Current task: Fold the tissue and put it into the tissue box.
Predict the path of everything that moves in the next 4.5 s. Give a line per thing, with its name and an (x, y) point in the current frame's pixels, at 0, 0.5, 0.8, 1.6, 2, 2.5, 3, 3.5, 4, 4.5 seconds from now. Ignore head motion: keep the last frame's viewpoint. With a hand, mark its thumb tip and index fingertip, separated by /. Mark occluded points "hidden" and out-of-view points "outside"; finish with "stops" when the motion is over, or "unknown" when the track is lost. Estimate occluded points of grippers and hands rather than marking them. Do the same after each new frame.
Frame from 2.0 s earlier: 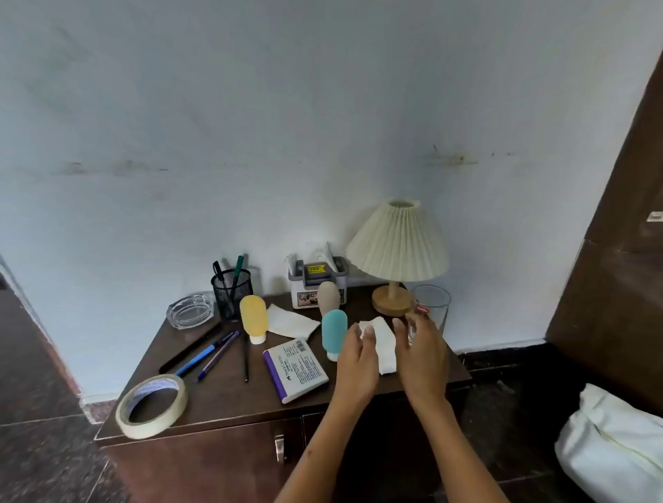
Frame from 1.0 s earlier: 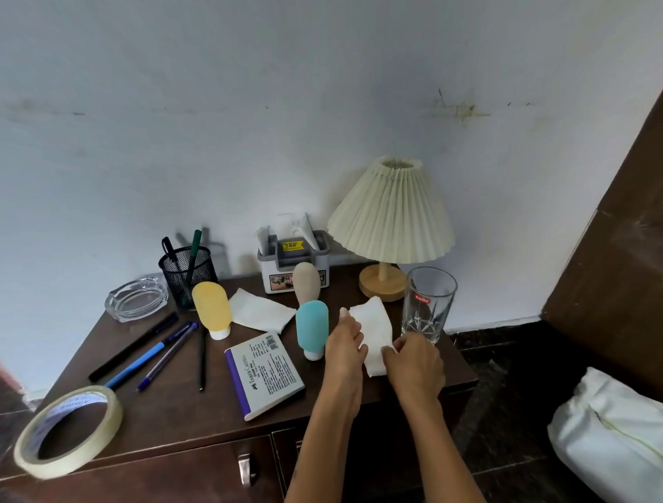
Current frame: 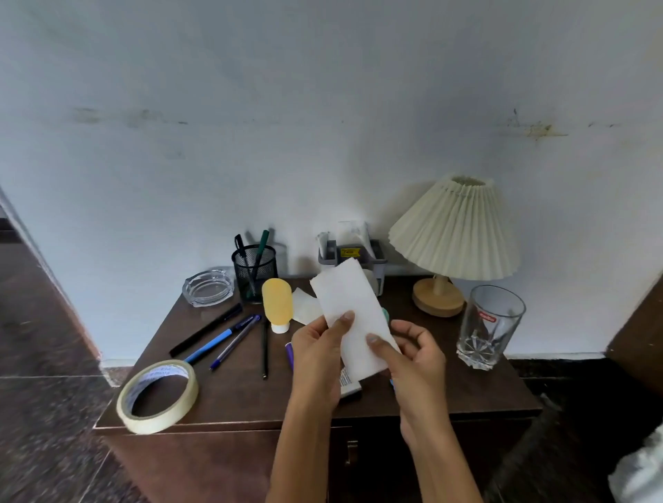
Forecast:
white tissue: (353, 316) (287, 326) (275, 330) (273, 333) (269, 334) (275, 332) (293, 364) (296, 332) (311, 335) (315, 361)
white tissue: (306, 308) (306, 308) (306, 308) (305, 305) (303, 298) (315, 247) (293, 318) (303, 325) (310, 335) (315, 361)
left hand: (353, 316)/(359, 311) (288, 323)/(291, 319) (275, 327)/(276, 323) (271, 327)/(268, 324) (267, 328)/(265, 325) (269, 325)/(273, 323) (284, 323)/(300, 321) (298, 326)/(307, 322) (302, 332)/(310, 323) (298, 349)/(305, 334)
right hand: (370, 333)/(389, 319) (309, 337)/(321, 327) (318, 298)/(321, 285) (315, 321)/(327, 298) (317, 311)/(324, 297) (318, 251)/(335, 242) (304, 309)/(307, 312) (311, 320)/(325, 320) (322, 328)/(322, 317) (333, 338)/(320, 334)

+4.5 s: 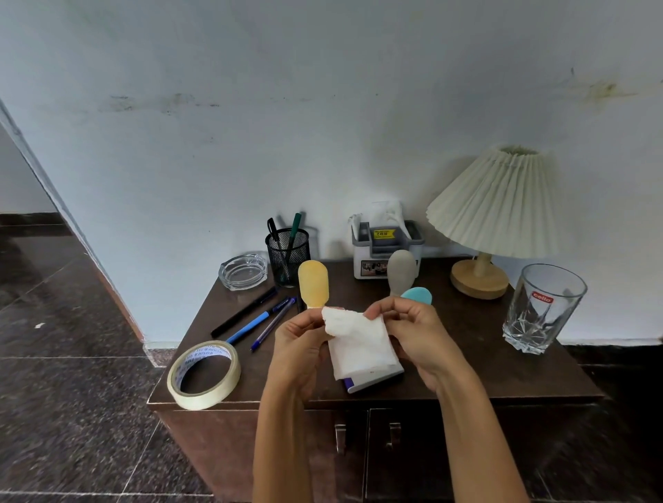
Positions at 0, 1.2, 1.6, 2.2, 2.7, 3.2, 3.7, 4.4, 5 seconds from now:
white tissue: (358, 342) (349, 325) (350, 311) (358, 282) (381, 239) (375, 212) (365, 217) (360, 225) hidden
white tissue: (358, 342) (342, 328) (340, 315) (362, 279) (400, 219) (377, 192) (360, 201) (355, 209) hidden
left hand: (340, 330)/(348, 314) (344, 315)/(341, 308) (354, 320)/(348, 313) (354, 302)/(352, 298) (374, 257)/(358, 235) (357, 238)/(360, 227) (333, 207)/(340, 225) (326, 212)/(342, 232) (327, 211)/(366, 225)
right hand: (375, 320)/(363, 315) (356, 307)/(361, 301) (364, 296)/(368, 290) (355, 298)/(364, 286) (391, 241)/(398, 224) (388, 209)/(389, 198) (381, 212)/(378, 211) (373, 214)/(369, 216) (360, 235)/(363, 232)

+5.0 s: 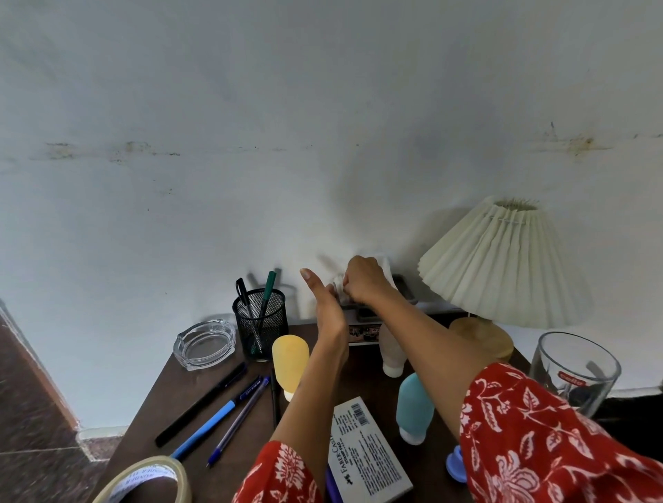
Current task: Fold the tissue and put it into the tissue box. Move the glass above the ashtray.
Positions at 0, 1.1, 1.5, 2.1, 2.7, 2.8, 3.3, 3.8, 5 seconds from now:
left hand: (306, 272)/(351, 285) (310, 263)/(338, 289) (315, 248)/(336, 271) (310, 260)/(323, 273) (342, 350)/(359, 349) (341, 368)/(359, 361) (357, 408)/(399, 437) (500, 394)/(526, 413) (545, 359)/(536, 360)
right hand: (345, 295)/(348, 291) (354, 293)/(350, 302) (356, 274)/(347, 272) (366, 263)/(358, 261) (391, 336)/(375, 323) (396, 352)/(380, 333) (418, 395)/(399, 366) (608, 392)/(585, 374) (591, 390)/(589, 363)

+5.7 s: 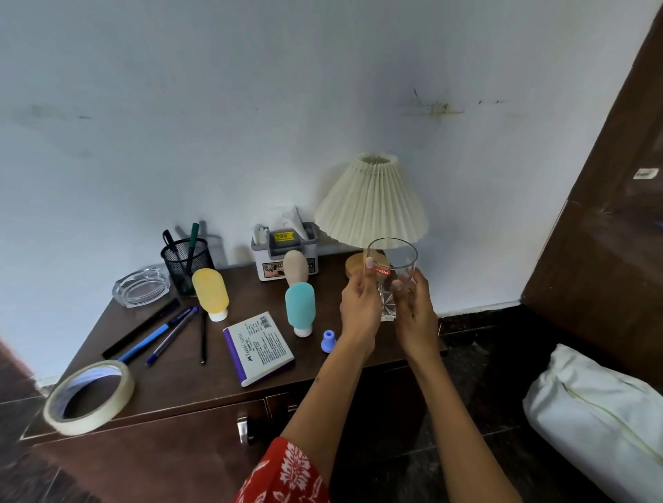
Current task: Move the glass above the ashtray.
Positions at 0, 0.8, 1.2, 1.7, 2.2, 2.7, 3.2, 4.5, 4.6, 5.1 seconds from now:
clear drinking glass with red label: (390, 278) (231, 246) (141, 252) (111, 252) (118, 259) (126, 266) (129, 267) (115, 268) stops
left hand: (376, 254)/(386, 259) (192, 214)/(224, 223) (100, 228)/(127, 233) (68, 242)/(95, 245) (86, 249)/(98, 251) (100, 255)/(111, 255) (100, 250)/(117, 256) (82, 248)/(90, 262) (79, 248)/(86, 263) (84, 258)/(102, 274)
right hand: (395, 280)/(405, 262) (226, 245)/(248, 226) (123, 252)/(163, 234) (102, 257)/(133, 244) (118, 263)/(135, 256) (123, 267)/(136, 263) (131, 266)/(138, 261) (121, 255)/(130, 250) (117, 247)/(126, 246) (108, 243)/(115, 268)

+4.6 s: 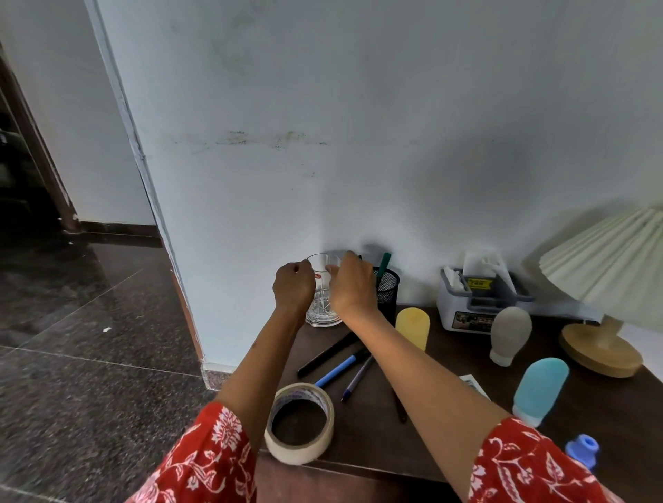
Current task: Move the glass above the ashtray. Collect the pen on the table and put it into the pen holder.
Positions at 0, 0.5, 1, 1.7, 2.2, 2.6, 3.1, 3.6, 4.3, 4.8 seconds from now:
thick black pen: (329, 353) (329, 353) (329, 353) (345, 341) (329, 326) (303, 332) (300, 336) (301, 342) (304, 340) (309, 339)
light blue pen with dark cap: (343, 366) (343, 366) (343, 366) (343, 366) (343, 366) (343, 366) (343, 366) (325, 378) (326, 366) (335, 365)
left hand: (303, 263)/(311, 280) (335, 278)/(340, 297) (326, 337)/(330, 340) (330, 347)/(325, 343) (320, 337)/(325, 324) (302, 337)/(311, 333) (299, 338)/(310, 333) (305, 344)/(311, 339) (308, 341)/(314, 336) (314, 342)/(320, 332)
right hand: (337, 268)/(341, 268) (355, 267)/(360, 295) (351, 330)/(352, 332) (356, 344)/(357, 338) (353, 341)/(355, 335) (342, 350)/(345, 347) (341, 354)/(344, 349) (341, 353)/(345, 342) (339, 346)/(351, 337) (341, 335)/(349, 340)

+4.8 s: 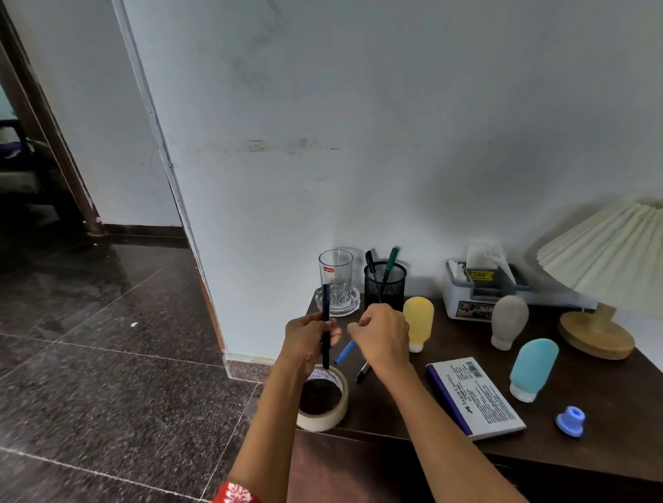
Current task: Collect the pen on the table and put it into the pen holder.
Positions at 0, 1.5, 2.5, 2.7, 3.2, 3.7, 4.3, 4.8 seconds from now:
thick black pen: (325, 326) (344, 339) (327, 345) (328, 345) (331, 345) (329, 344) (331, 345) (337, 343)
clear ballpoint pen with dark blue cap: (365, 369) (365, 369) (374, 356) (372, 359) (366, 360) (362, 331) (349, 340) (350, 345)
left hand: (329, 328)/(334, 319) (356, 348)/(349, 322) (340, 352)/(337, 334) (341, 351)/(338, 333) (344, 350)/(339, 331) (341, 349)/(340, 331) (343, 350)/(344, 335) (350, 349)/(353, 335)
right hand: (353, 321)/(361, 326) (358, 336)/(352, 328) (373, 361)/(362, 350) (371, 363)/(359, 354) (365, 359)/(355, 353) (364, 330)/(358, 323) (346, 331)/(344, 324) (343, 331)/(347, 327)

